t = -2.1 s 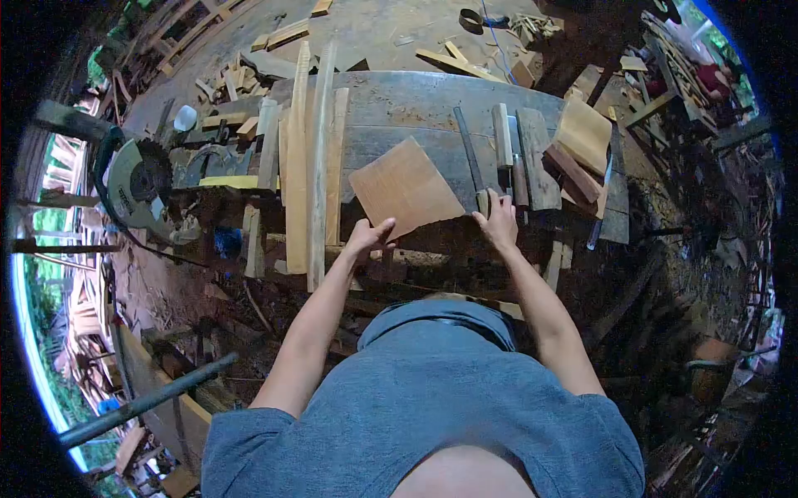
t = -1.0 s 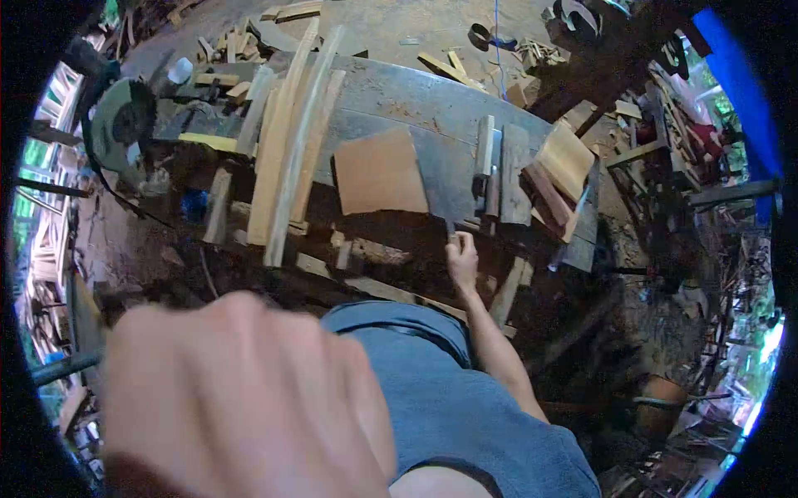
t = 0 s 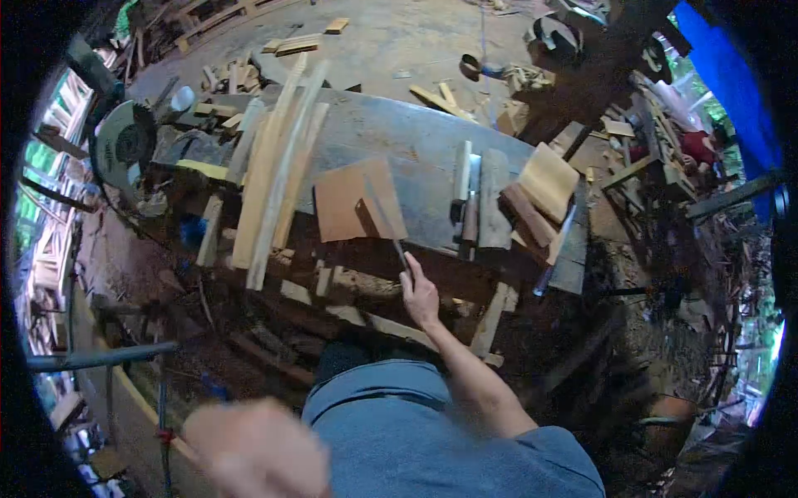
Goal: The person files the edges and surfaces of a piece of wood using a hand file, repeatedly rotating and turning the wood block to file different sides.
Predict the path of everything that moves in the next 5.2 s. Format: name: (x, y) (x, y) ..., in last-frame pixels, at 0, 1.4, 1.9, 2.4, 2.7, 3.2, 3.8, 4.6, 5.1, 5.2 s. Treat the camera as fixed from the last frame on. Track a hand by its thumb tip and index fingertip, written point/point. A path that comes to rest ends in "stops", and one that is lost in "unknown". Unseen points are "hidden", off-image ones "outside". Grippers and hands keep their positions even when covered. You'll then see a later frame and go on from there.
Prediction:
square flat wooden board: (358, 202) (374, 201) stops
long metal hand file: (388, 229) (384, 190) (381, 177) (380, 164) (377, 157) (377, 160) (386, 164) (397, 166) (405, 165) (399, 181)
left hand: outside (354, 187)/(342, 169) (359, 183)/(346, 166) stops
right hand: (403, 273)/(409, 252) (402, 232)/(403, 208) (406, 223)/(398, 194) (399, 208)/(393, 182) (395, 198)/(390, 175) (395, 198)/(391, 178) (405, 207)/(400, 184) (414, 212)/(410, 188) (417, 208)/(417, 182) (413, 232)/(410, 204)

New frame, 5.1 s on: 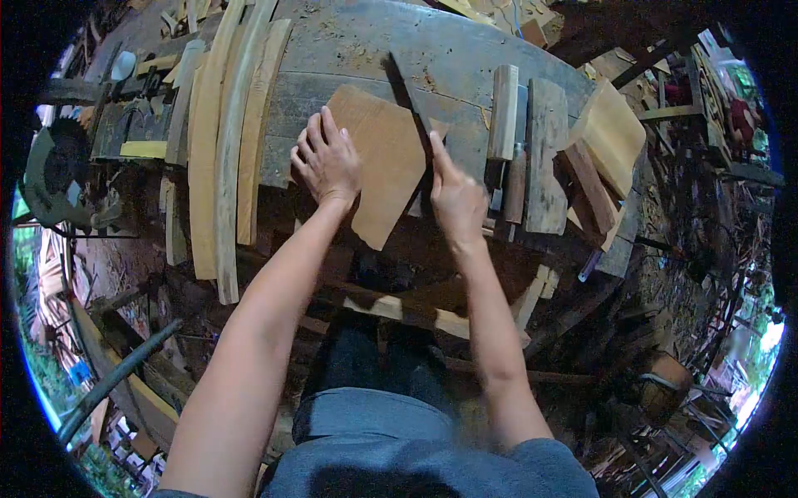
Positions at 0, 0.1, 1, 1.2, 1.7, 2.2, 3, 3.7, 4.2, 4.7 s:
square flat wooden board: (373, 159) (371, 159) (374, 158) (373, 158) (374, 157) (374, 158) (374, 158) (373, 159) (374, 158) (360, 147)
long metal hand file: (416, 103) (408, 128) (417, 127) (431, 102) (429, 123) (441, 102) (424, 116) (445, 96) (437, 159) (393, 147)
left hand: (344, 134)/(323, 111) (344, 129)/(323, 106) (346, 131)/(327, 106) (346, 132)/(328, 107) (347, 130)/(330, 105) (347, 130)/(329, 105) (346, 133)/(327, 107) (345, 130)/(328, 106) (367, 121)/(372, 93) (348, 129)/(333, 101)
right hand: (438, 170)/(437, 132) (431, 206)/(426, 168) (438, 205)/(437, 164) (445, 179)/(447, 137) (446, 209)/(443, 165) (448, 177)/(454, 143) (442, 188)/(442, 151) (453, 145)/(462, 127) (451, 206)/(452, 188) (429, 215)/(427, 181)

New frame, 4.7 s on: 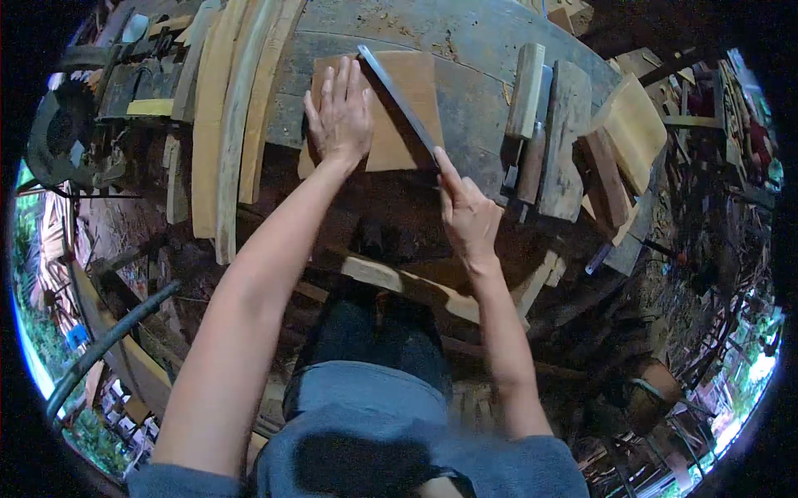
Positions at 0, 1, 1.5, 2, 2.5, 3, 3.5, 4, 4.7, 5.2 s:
long metal hand file: (409, 112) (403, 94) (411, 67) (418, 41) (430, 44) (413, 69) (410, 53) (406, 53) (405, 101) (404, 81)
right hand: (441, 185)/(442, 150) (441, 164)/(434, 126) (442, 131)/(438, 98) (442, 96)/(441, 69) (453, 106)/(452, 83) (447, 139)/(439, 102) (449, 122)/(440, 86) (445, 123)/(436, 88) (440, 168)/(430, 131) (441, 158)/(434, 122)

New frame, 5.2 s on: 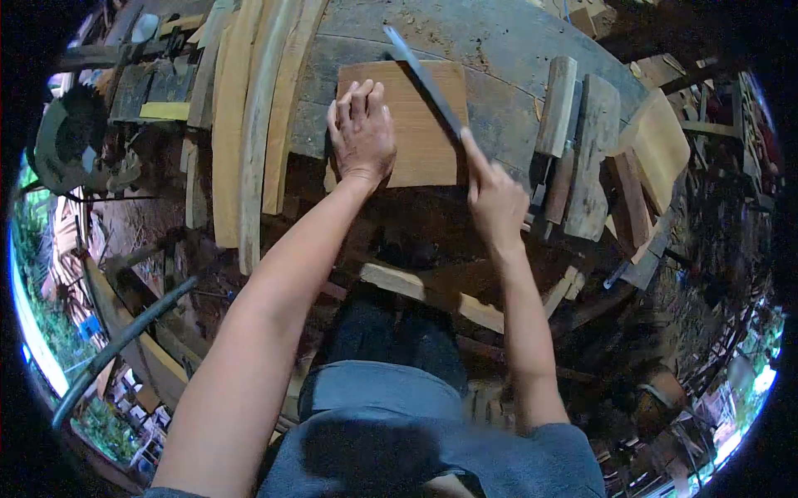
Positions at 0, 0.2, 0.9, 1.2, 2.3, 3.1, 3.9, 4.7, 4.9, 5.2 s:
long metal hand file: (435, 93) (445, 54) (433, 119) (441, 77) (443, 125) (442, 66) (447, 61) (436, 114) (436, 62) (435, 93)
right hand: (471, 175)/(465, 139) (475, 120)/(472, 85) (470, 198)/(462, 161) (475, 149)/(469, 110) (476, 203)/(469, 166) (472, 142)/(470, 104) (476, 138)/(472, 101) (478, 193)/(468, 154) (473, 145)/(464, 104) (482, 170)/(468, 131)

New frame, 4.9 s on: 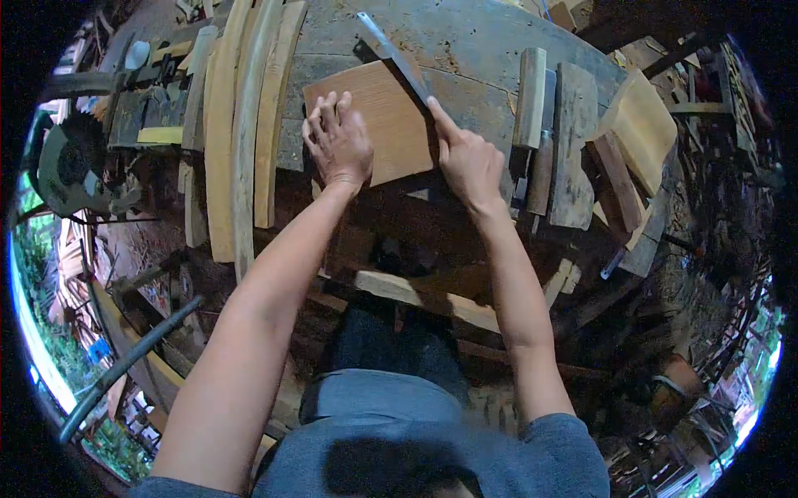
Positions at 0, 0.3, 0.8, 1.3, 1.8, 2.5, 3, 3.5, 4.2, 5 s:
square flat wooden board: (372, 123) (372, 123) (369, 125) (370, 123) (378, 129) (396, 129) stops
long metal hand file: (404, 68) (407, 99) (395, 71) (384, 46) (427, 104) (407, 122) (426, 96) (447, 68) (404, 127) (412, 100)
right hand: (449, 145)/(434, 106) (460, 169)/(441, 131) (443, 135)/(428, 101) (431, 101)/(417, 70) (445, 153)/(451, 146) (447, 191)/(437, 155) (459, 169)/(451, 130) (471, 139)/(470, 101) (443, 202)/(431, 166) (440, 173)/(434, 135)

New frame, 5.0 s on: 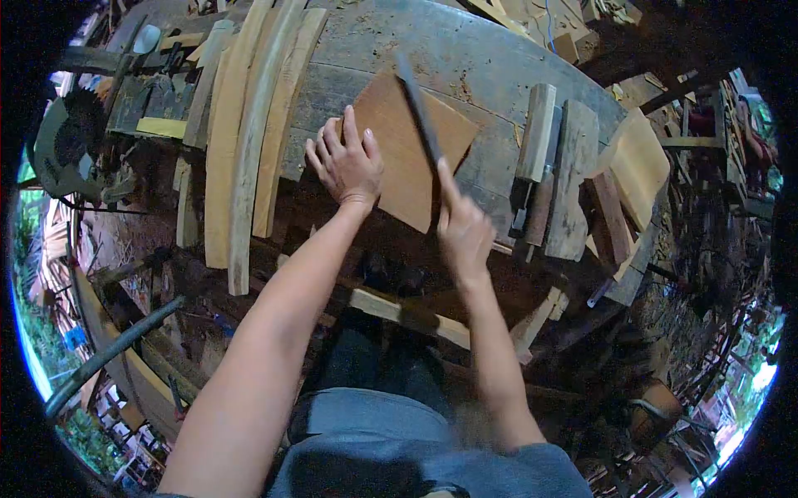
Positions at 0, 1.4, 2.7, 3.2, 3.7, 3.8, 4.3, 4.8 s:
long metal hand file: (425, 124) (433, 137) (448, 140) (429, 143) (441, 124) (453, 103) (461, 101) (451, 121)
right hand: (445, 199)/(443, 161) (445, 210)/(450, 172) (449, 223)/(455, 184) (446, 219)/(449, 181) (458, 198)/(459, 158) (461, 176)/(467, 136) (467, 179)/(476, 140) (454, 205)/(460, 164)

